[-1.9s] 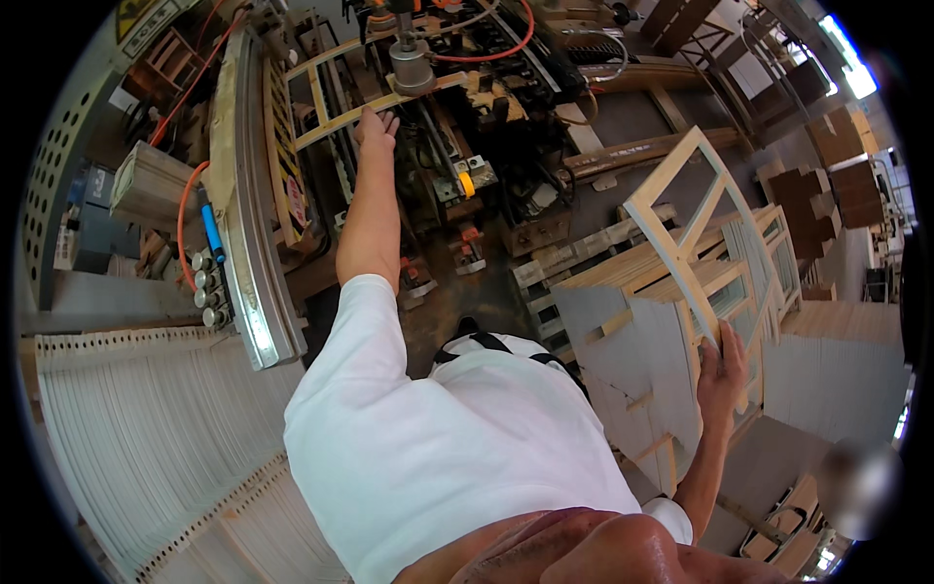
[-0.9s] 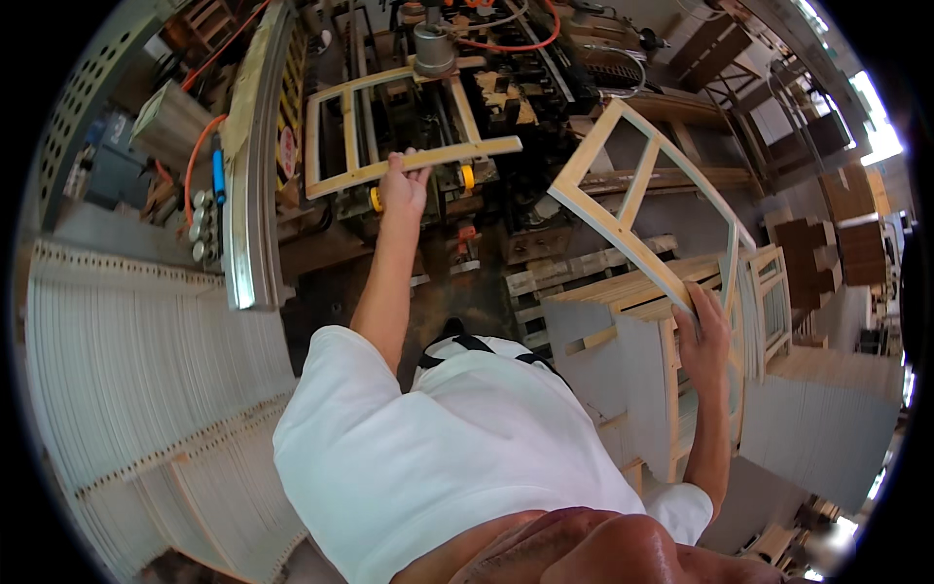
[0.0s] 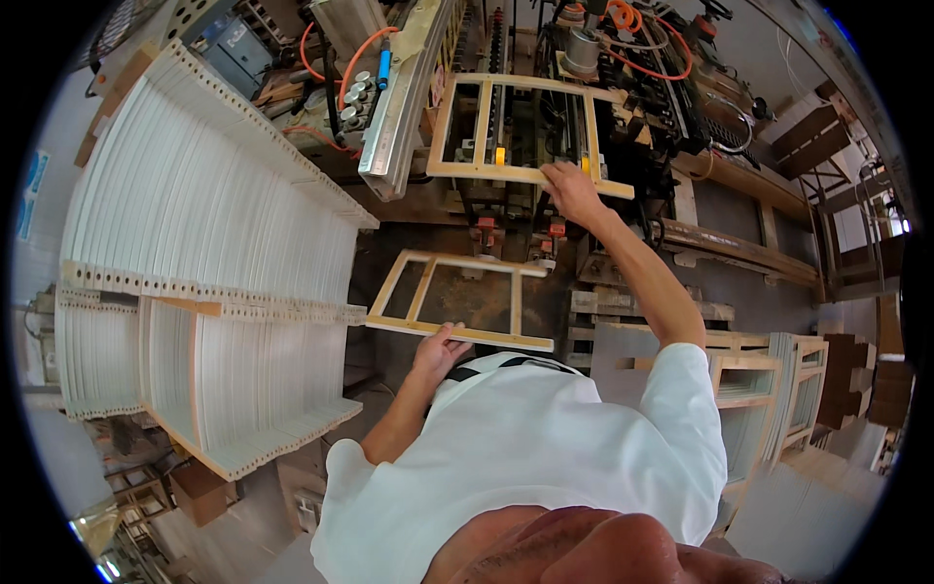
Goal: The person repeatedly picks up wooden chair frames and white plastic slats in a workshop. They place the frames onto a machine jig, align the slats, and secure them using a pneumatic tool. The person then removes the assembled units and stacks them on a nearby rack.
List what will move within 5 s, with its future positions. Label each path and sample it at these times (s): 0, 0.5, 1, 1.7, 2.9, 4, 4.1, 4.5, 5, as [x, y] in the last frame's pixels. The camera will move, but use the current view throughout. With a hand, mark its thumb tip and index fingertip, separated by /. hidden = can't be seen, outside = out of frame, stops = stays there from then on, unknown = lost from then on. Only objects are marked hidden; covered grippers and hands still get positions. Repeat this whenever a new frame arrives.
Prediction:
wooden chair frame: [464, 299] [429, 313] [443, 324] [450, 310] [290, 412] [179, 378] stops
wooden chair frame: [525, 131] [528, 72] [523, 53] [521, 51] [510, 41] [541, 62] stops
wooden chair frame: hidden hidden hidden hidden hidden hidden hidden [726, 442] [741, 423]
left hand: [447, 325]/[455, 324] [426, 331]/[431, 331] [446, 334]/[450, 335] [458, 324]/[461, 324] [339, 510]/[334, 490] [183, 436]/[188, 427] [246, 449]/[241, 451] [438, 386]/[443, 392] [483, 204]/[485, 205]
right hand: [548, 187]/[545, 171] [549, 106]/[547, 101] [545, 79]/[543, 75] [529, 74]/[528, 68] [511, 60]/[509, 47] [604, 319]/[604, 303] [634, 334]/[636, 317] [714, 427]/[728, 424] [707, 458]/[721, 448]

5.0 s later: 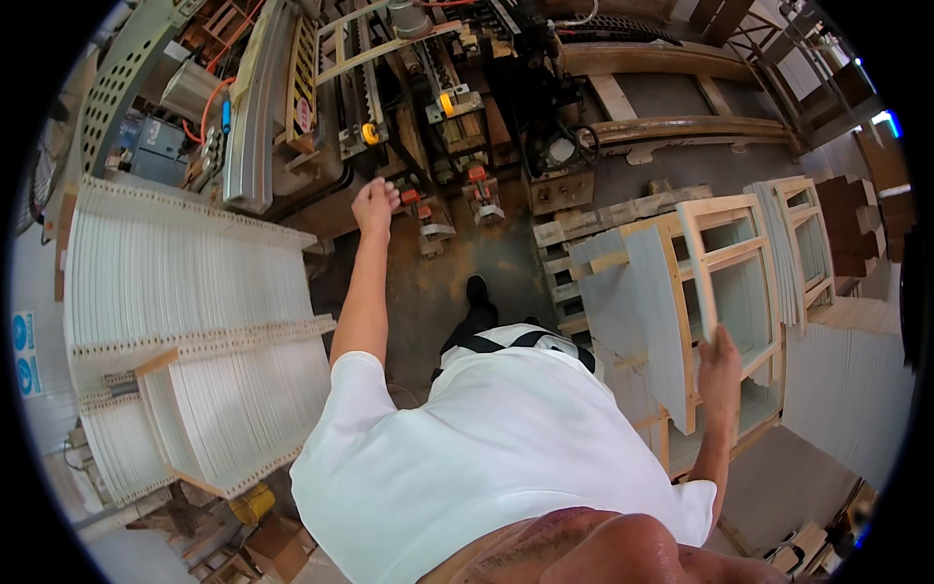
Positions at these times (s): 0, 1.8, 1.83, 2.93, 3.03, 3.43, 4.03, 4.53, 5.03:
wooden chair frame: [372, 32] [391, 77] [391, 79] [391, 290] [391, 294] [394, 281] [423, 306] [403, 289] [362, 280]
wooden chair frame: [733, 289] [603, 84] [597, 78] [384, 99] [385, 104] [376, 74] [366, 37] stops
left hand: [379, 179]/[385, 179] [391, 110]/[399, 107] [394, 115]/[401, 112] [399, 302]/[403, 300] [398, 305]/[402, 303] [400, 295]/[403, 294] [421, 315]/[425, 314] [415, 300]/[418, 297] [398, 296]/[394, 298]
right hand: [709, 342]/[723, 325] [642, 168]/[642, 138] [637, 162]/[636, 133] [415, 141]/[404, 129] [418, 145]/[405, 133] [407, 99]/[399, 93] [391, 49]/[390, 49] [387, 46]/[387, 46] [384, 47]/[383, 46]

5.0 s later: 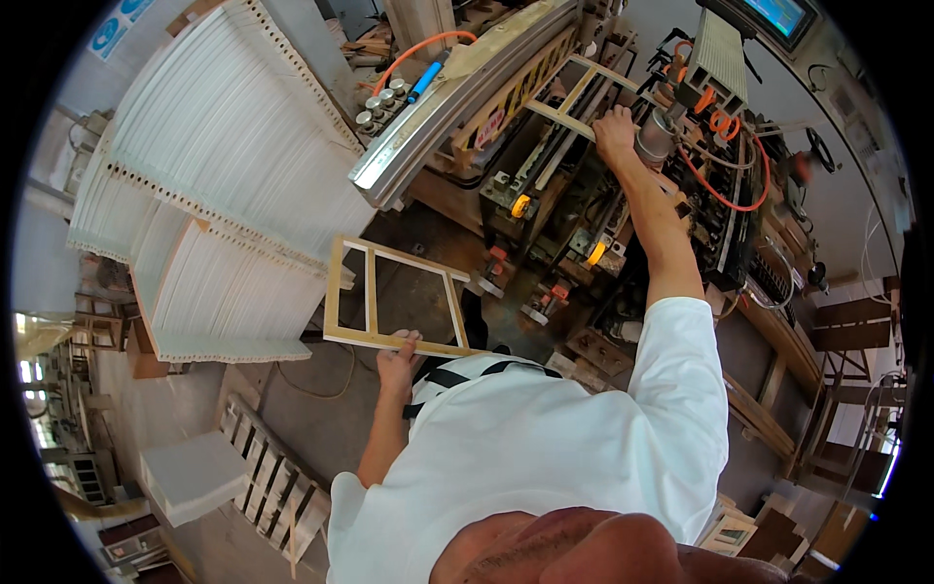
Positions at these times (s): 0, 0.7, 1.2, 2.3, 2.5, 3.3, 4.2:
wooden chair frame: [401, 299] [199, 346] [173, 257] [154, 270] stops
wooden chair frame: [601, 105] [600, 102] [596, 104] [606, 125] stops
wooden chair frame: hidden hidden hidden [581, 576] [581, 576] [642, 564] [665, 426]
left hand: [413, 338]/[410, 332] [187, 447]/[181, 421] [122, 311]/[130, 303] [150, 297]/[137, 277] [305, 306]/[309, 286] [579, 143]/[585, 152] [600, 131]/[604, 138]
right hand: [606, 135]/[605, 132] [607, 127]/[609, 125] [557, 133]/[566, 117] [629, 467]/[644, 457] [610, 534]/[633, 528] [584, 580]/[596, 582] [600, 483]/[624, 480]

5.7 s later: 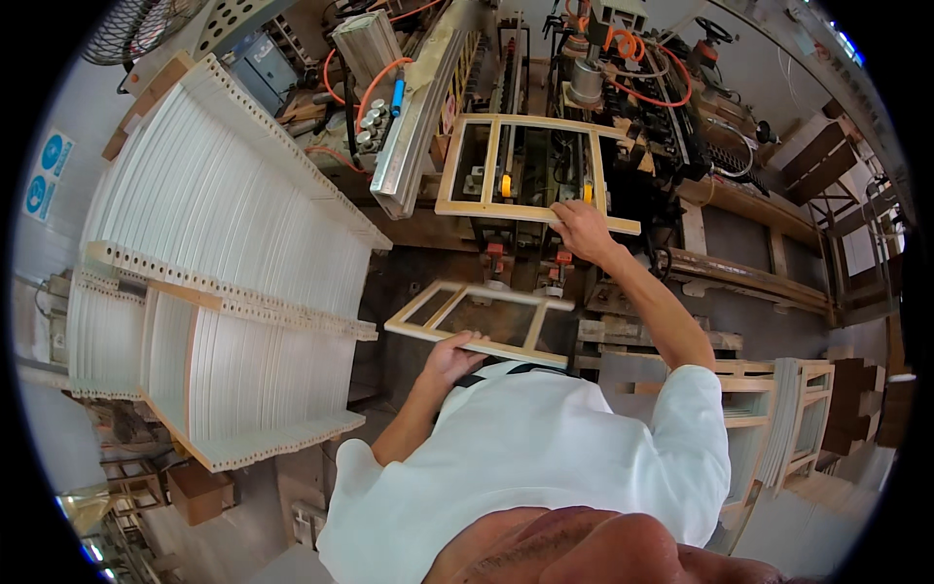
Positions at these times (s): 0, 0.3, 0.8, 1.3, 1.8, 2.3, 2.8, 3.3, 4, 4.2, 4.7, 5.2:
wooden chair frame: [482, 321] [437, 332] [449, 331] [463, 339] [455, 312] [430, 301] [256, 428] [168, 408] [174, 368] stops
wooden chair frame: [533, 171] [531, 149] [531, 96] [523, 83] [524, 82] [527, 82] [533, 82] [542, 91] stops
wooden chair frame: hidden hidden hidden hidden hidden hidden hidden hidden [722, 461] [722, 461] [733, 461] [771, 386]
left hand: [469, 335]/[472, 335] [446, 341]/[446, 340] [452, 341]/[453, 340] [467, 345]/[467, 344] [478, 333]/[477, 331] [479, 347]/[472, 342] [332, 504]/[318, 485] [152, 448]/[158, 434] [322, 443]/[325, 444] [423, 426]/[419, 427] [472, 344]/[474, 343] [525, 175]/[528, 176]
right hand: [555, 225]/[554, 208] [552, 201]/[551, 187] [552, 127]/[553, 124] [547, 110]/[543, 106] [546, 106]/[544, 103] [545, 104]/[543, 101] [549, 97]/[549, 87] [480, 165]/[478, 153] [621, 335]/[627, 318] [676, 393]/[690, 375] [679, 484]/[692, 478] [737, 444]/[749, 435]

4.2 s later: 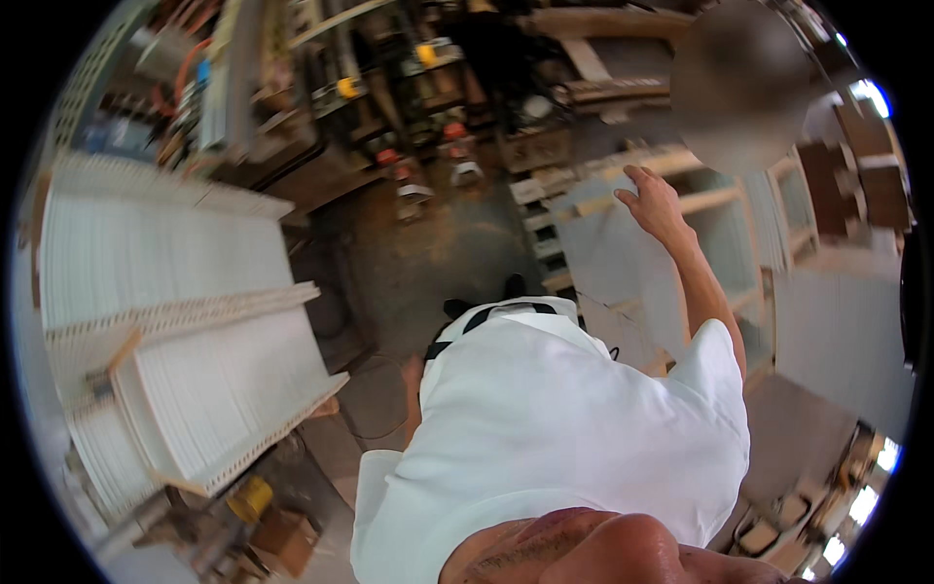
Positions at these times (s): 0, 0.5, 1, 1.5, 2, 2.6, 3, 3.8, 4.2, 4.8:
wooden chair frame: outside outside outside outside outside [367, 36] [400, 119] [373, 263] [379, 260] [385, 255]
wooden chair frame: [708, 241] [717, 239] [710, 133] [605, 31] [555, 8] outside [405, 24] [351, 18] outside outside
left hand: [408, 352]/[406, 357] [406, 248]/[409, 247] [370, 69]/[375, 69] [357, 13]/[364, 23] [353, 14]/[365, 16] [369, 64]/[374, 63] [407, 166]/[412, 167] [375, 268]/[377, 267] [384, 268]/[385, 266] [393, 261]/[395, 258]
right hand: [620, 194]/[627, 171] [677, 293]/[689, 284] [716, 222]/[725, 210] [647, 147]/[659, 133] [610, 109]/[620, 93] [587, 75]/[581, 50] [472, 71]/[460, 54] [393, 37]/[389, 35] [380, 8]/[379, 6] [369, 6]/[370, 6]

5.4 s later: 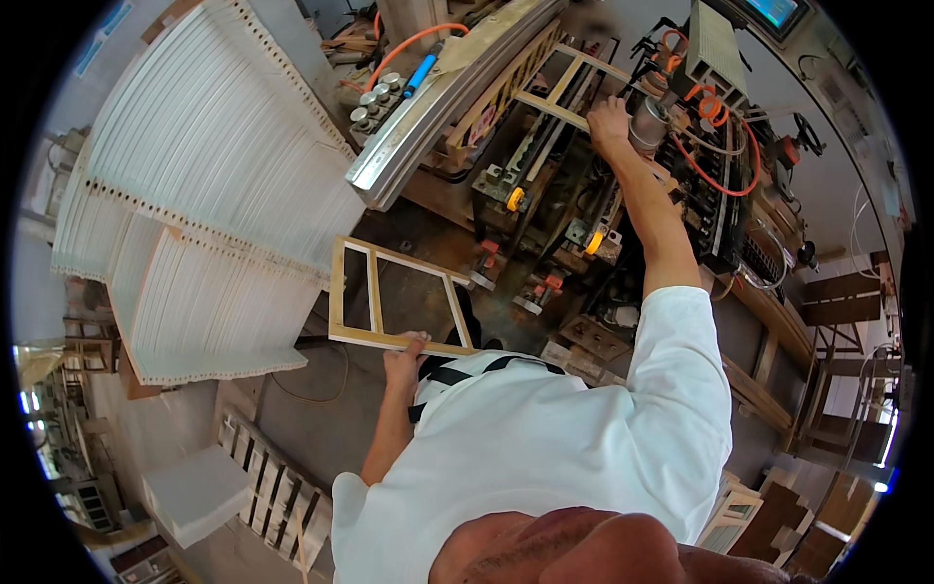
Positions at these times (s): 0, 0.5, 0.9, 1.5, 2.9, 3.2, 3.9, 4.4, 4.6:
wooden chair frame: [401, 296] [308, 324] [154, 358] [171, 236] [129, 264] stops
wooden chair frame: [591, 95] [594, 94] [586, 97] [604, 111] [604, 111] [604, 111] [599, 107] [579, 154] [557, 196]
wooden chair frame: hidden hidden hidden hidden [652, 518] [679, 461] [692, 383] [702, 378] [697, 338]
left hand: [423, 341]/[419, 335] [329, 416]/[322, 401] [123, 442]/[119, 419] [97, 302]/[106, 296] [547, 191]/[550, 193] [581, 127]/[576, 138] [585, 114]/[592, 124] [553, 165]/[562, 169] [529, 229]/[535, 231]
right hand: [600, 130]/[600, 125] [603, 119]/[602, 109] [573, 111]/[580, 92] [488, 269]/[494, 256] [609, 541]/[623, 537] [613, 497]/[636, 494] [628, 441]/[652, 433] [642, 446]/[665, 432] [649, 411]/[668, 393]

